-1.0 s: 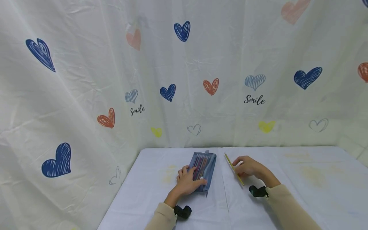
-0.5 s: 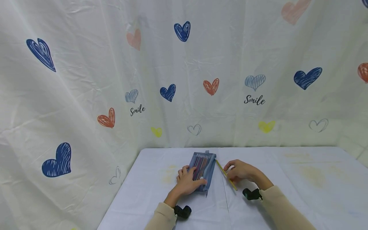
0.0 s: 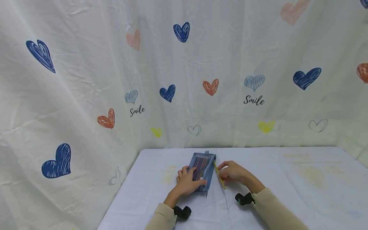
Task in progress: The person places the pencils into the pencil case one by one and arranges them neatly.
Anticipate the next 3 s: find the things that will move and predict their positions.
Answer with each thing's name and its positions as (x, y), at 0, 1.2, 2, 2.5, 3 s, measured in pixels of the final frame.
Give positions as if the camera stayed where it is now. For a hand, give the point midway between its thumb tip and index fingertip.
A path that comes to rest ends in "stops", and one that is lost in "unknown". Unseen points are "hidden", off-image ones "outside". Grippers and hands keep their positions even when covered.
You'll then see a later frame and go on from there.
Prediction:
yellow pencil: (219, 175) (208, 174) (202, 169) stops
right hand: (223, 174) (214, 173) (215, 171) (224, 166) (236, 160)

